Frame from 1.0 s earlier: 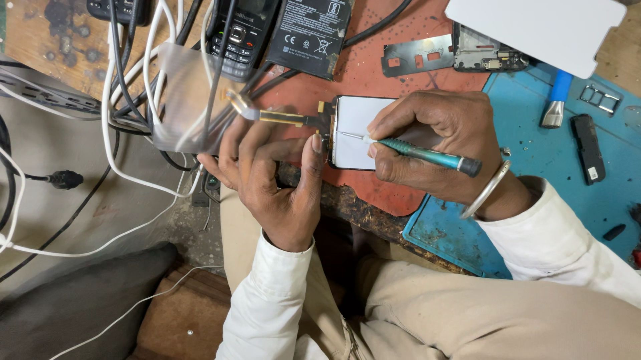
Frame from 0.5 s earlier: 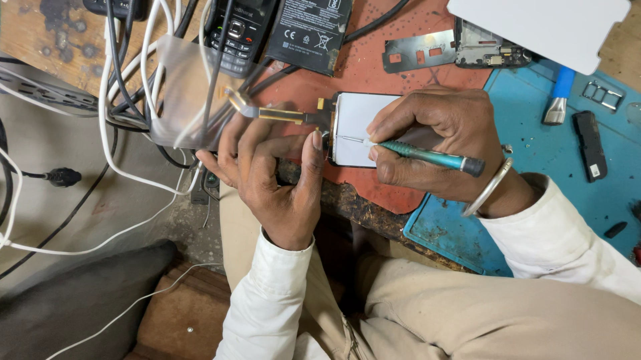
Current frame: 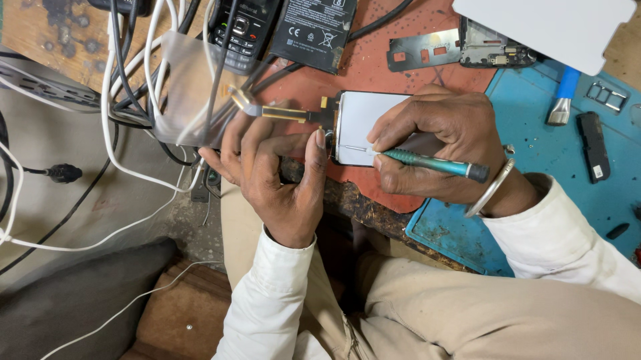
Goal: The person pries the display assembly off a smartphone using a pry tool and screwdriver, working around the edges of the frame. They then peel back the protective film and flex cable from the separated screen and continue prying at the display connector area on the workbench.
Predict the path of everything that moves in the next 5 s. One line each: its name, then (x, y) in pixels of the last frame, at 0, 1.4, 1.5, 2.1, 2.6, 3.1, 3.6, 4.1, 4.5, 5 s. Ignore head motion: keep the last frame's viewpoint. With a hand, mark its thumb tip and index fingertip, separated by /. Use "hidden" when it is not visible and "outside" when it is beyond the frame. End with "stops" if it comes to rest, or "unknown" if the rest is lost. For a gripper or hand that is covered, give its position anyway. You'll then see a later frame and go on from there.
teal precision screwdriver: (423, 161) (424, 162) (425, 159) (425, 141) (419, 157) (423, 170) (426, 161) (421, 150) (421, 142) (420, 138)
clear protective film: (202, 92) (204, 91) (205, 91) (207, 94) (207, 89) (208, 89) (209, 89) (211, 100) (222, 100) (218, 99)
left hand: (320, 136)/(310, 152) (322, 136)/(310, 150) (322, 137)/(310, 150) (325, 135)/(313, 146) (325, 133)/(313, 146) (326, 133)/(315, 149) (323, 137)/(292, 131) (310, 137)/(287, 129) (329, 157)/(344, 129) (329, 161)/(338, 126)
right hand: (376, 167)/(386, 147) (380, 169)/(388, 154) (378, 160)/(389, 148) (374, 135)/(390, 117) (372, 156)/(384, 137) (375, 173)/(384, 153) (377, 157)/(386, 144) (376, 145)/(386, 129) (374, 135)/(385, 120) (371, 137)/(383, 112)

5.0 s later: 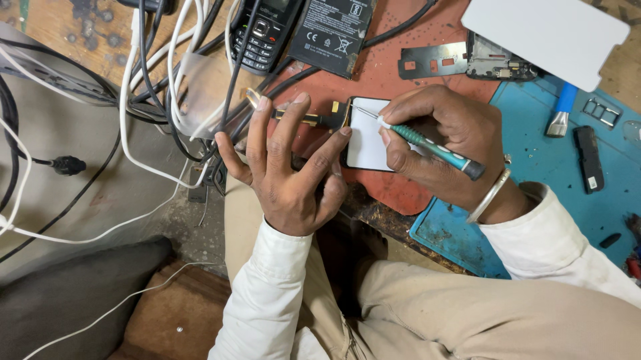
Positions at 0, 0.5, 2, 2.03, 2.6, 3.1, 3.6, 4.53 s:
teal precision screwdriver: (425, 144) (433, 129) (388, 165) (388, 165) (395, 182) (395, 200) (390, 174) (368, 185)
clear protective film: (230, 98) (230, 113) (229, 117) (230, 117) (230, 117) (231, 117) (231, 117) (221, 120)
left hand: (335, 164)/(345, 130) (294, 144)/(179, 149) (293, 142)/(280, 124) (293, 141)/(279, 124) (293, 139)/(279, 124) (294, 141)/(280, 125) (290, 145)/(279, 129) unknown
right hand: (378, 142)/(390, 118) (400, 121)/(390, 116) (373, 163)/(356, 142) (373, 164)/(356, 143) (380, 195)/(360, 162) (388, 201)/(361, 183) (383, 177)/(358, 154) (363, 194)/(340, 172)

